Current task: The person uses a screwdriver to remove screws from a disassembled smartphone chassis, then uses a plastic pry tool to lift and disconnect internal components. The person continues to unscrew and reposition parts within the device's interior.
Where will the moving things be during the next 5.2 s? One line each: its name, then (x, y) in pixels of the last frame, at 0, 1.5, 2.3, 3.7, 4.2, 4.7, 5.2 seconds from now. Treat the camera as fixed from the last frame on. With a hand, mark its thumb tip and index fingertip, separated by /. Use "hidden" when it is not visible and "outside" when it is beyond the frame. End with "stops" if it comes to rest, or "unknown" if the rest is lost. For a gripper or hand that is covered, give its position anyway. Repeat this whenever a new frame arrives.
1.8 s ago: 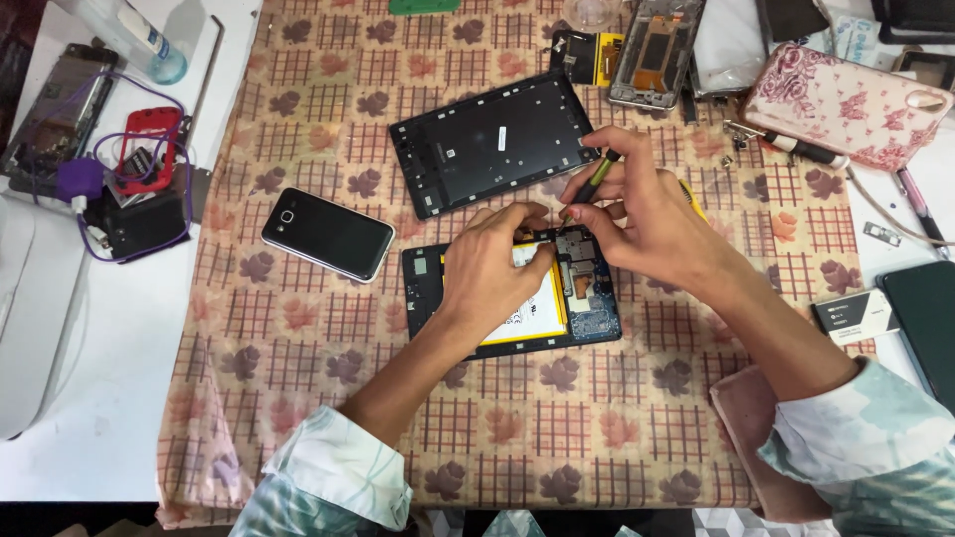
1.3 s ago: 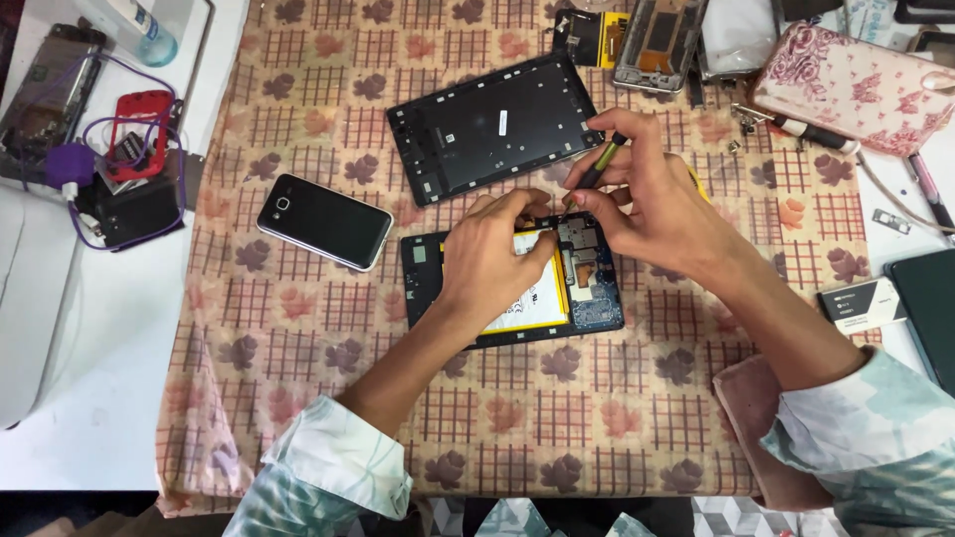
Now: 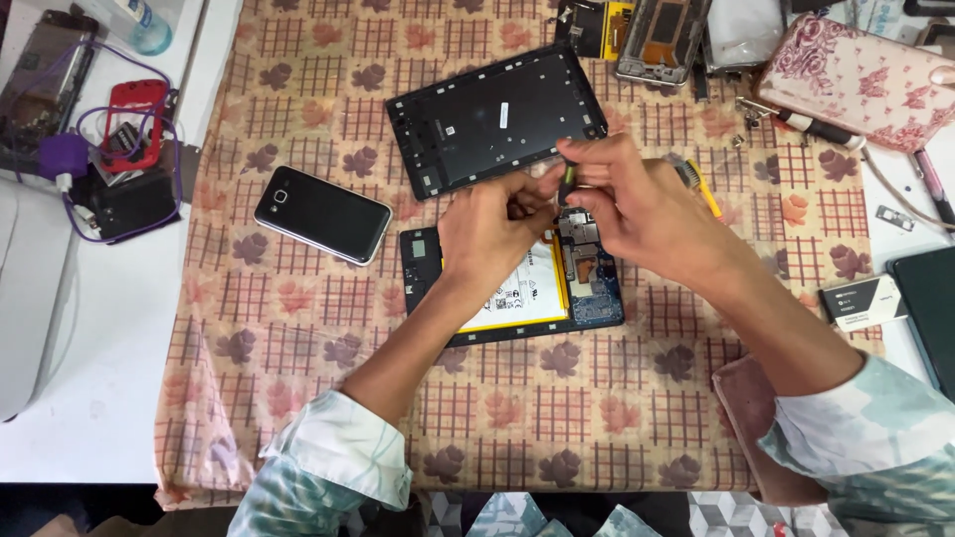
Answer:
right hand: (574, 193)/(577, 139) (563, 201)/(605, 150) (571, 199)/(609, 151) (561, 200)/(602, 155) (568, 202)/(589, 153) (554, 202)/(597, 147) (579, 191)/(602, 139)

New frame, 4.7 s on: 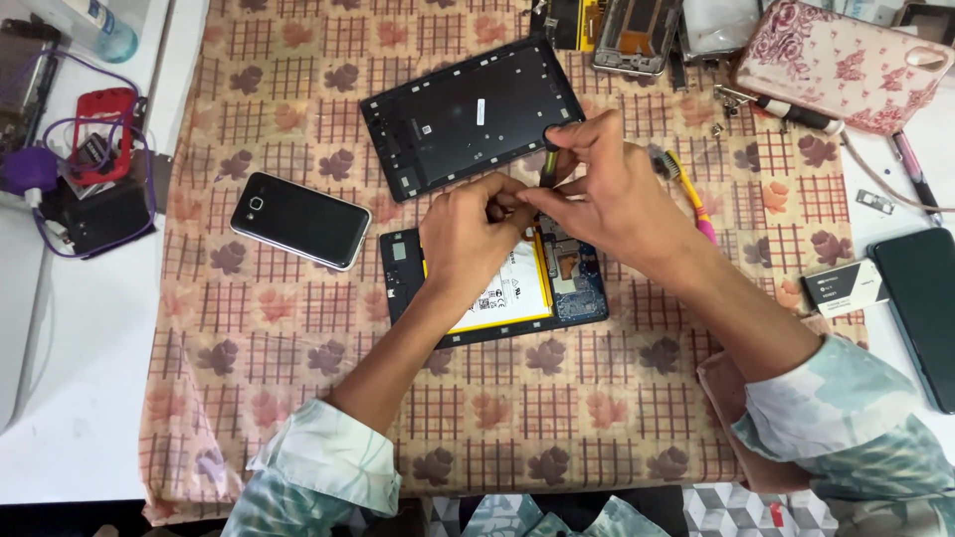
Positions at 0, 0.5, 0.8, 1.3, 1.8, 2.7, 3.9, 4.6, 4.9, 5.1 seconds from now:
black and green precision screwdriver: (549, 167) (549, 163) (547, 164) (541, 171) (547, 166) (529, 179) (591, 130) (566, 153) (539, 169) (538, 166)
left hand: (533, 208)/(524, 198) (531, 208)/(524, 199) (530, 209)/(524, 200) (527, 211)/(522, 197) (528, 211)/(522, 198) (527, 212)/(521, 198) (529, 236)/(526, 208) (546, 245)/(531, 207) stops
right hand: (529, 196)/(568, 138) (554, 184)/(573, 130) (539, 195)/(569, 131) (555, 195)/(568, 143) (538, 203)/(566, 136) (531, 203)/(541, 152) (579, 145)/(605, 65) (556, 179)/(567, 110) (545, 192)/(535, 133) (535, 196)/(544, 132)

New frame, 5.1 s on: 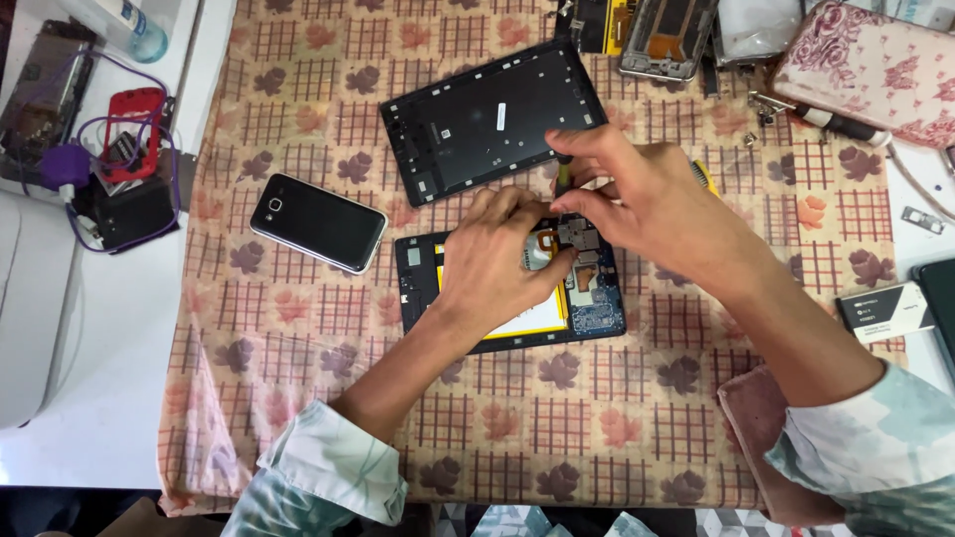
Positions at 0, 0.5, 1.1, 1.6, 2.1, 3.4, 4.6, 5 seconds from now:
black and green precision screwdriver: (563, 176) (564, 165) (556, 174) (621, 132) (583, 146) (605, 163) stops
left hand: (565, 256)/(545, 220) (565, 252)/(548, 217) (563, 253)/(541, 220) (535, 228)/(543, 199) (536, 228)/(543, 207) (528, 200)/(525, 188) (524, 202)/(526, 193) (526, 204)/(527, 201)
right hand: (558, 206)/(569, 142) (564, 193)/(571, 125) (544, 202)/(557, 139) (610, 129)/(669, 123) (591, 146)/(619, 141) (618, 150)/(649, 143) (584, 169)/(645, 122) (577, 181)/(643, 125)

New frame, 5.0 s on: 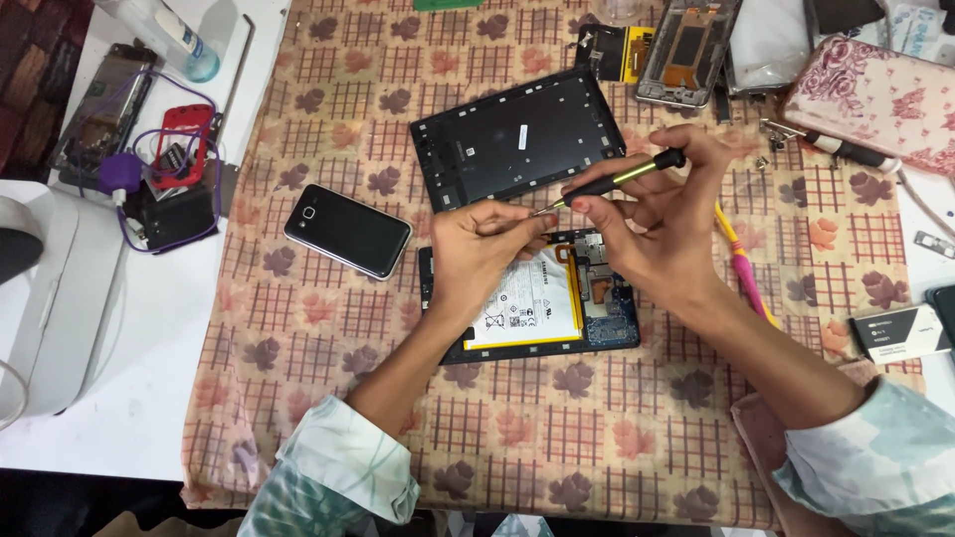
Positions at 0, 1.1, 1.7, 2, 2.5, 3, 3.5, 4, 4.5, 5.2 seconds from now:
black and green precision screwdriver: (615, 180) (634, 172) (653, 255) (645, 265) (645, 266) (643, 266) (654, 257) (653, 273) (646, 285) (610, 314)
left hand: (540, 220)/(541, 217) (546, 238)/(556, 210) (583, 303)/(584, 246) (584, 302)/(586, 241) (589, 307)/(585, 249) (586, 321)/(588, 248) (585, 332)/(588, 246) (581, 311)/(589, 249) stops
right hand: (588, 197)/(650, 146) (611, 194)/(671, 112) (638, 275)/(671, 204) (632, 282)/(664, 218) (635, 280)/(666, 222) (629, 282)/(661, 223) (642, 264)/(681, 210) (641, 289)/(682, 234) (630, 306)/(672, 239) (611, 335)/(607, 298)

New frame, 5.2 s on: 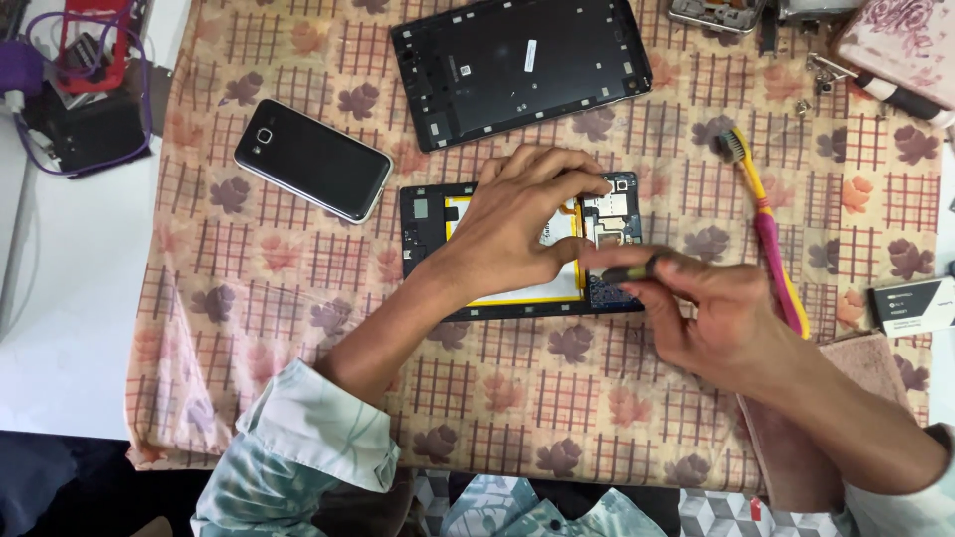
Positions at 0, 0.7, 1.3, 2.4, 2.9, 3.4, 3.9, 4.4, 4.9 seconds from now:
black and green precision screwdriver: (630, 273) (639, 278) (636, 277) (627, 252) (617, 267) (619, 262) (605, 272) (659, 221) (683, 186)
left hand: (584, 256)/(602, 190) (584, 259)/(600, 194) (585, 258)/(600, 196) (581, 253)/(605, 198) (580, 256)/(610, 203) (602, 259)/(610, 199) (579, 263)/(609, 208) (570, 225)/(587, 155) (508, 91)/(515, 84)
right hand: (625, 294)/(631, 256) (626, 295)/(638, 273) (630, 305)/(653, 262) (624, 272)/(626, 263) (607, 288)/(613, 270) (617, 281)/(608, 263) (603, 294)/(628, 258) (628, 242)/(720, 185) (656, 200)/(733, 130)

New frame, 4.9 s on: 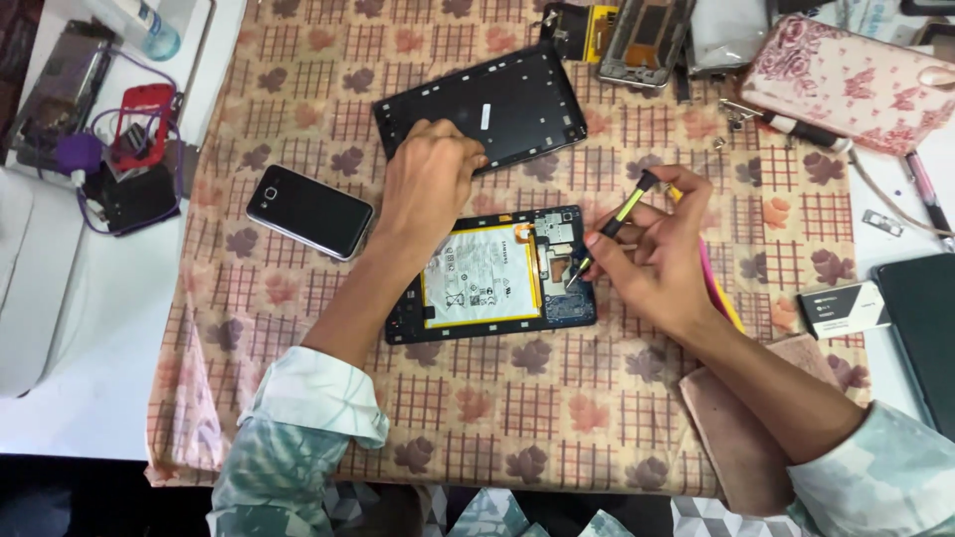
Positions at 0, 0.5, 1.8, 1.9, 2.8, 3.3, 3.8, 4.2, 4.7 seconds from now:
black and green precision screwdriver: (615, 224) (643, 217) (614, 272) (620, 275) (673, 291) (655, 305) (634, 287) (594, 283) (583, 290)
left hand: (472, 157)/(478, 152) (535, 194)/(545, 204) (539, 215)/(552, 226) (542, 219)/(555, 226) (541, 222)/(547, 210) (548, 233)/(551, 221) (556, 245)/(555, 230) (555, 248)/(553, 235) (552, 249)/(551, 239)
right hand: (595, 236)/(647, 178) (613, 229)/(684, 191) (603, 281)/(655, 284) (608, 277)/(651, 285) (665, 264)/(699, 286) (646, 280)/(688, 300) (587, 296)/(644, 260) (591, 301)/(582, 247) (582, 310)/(574, 257)

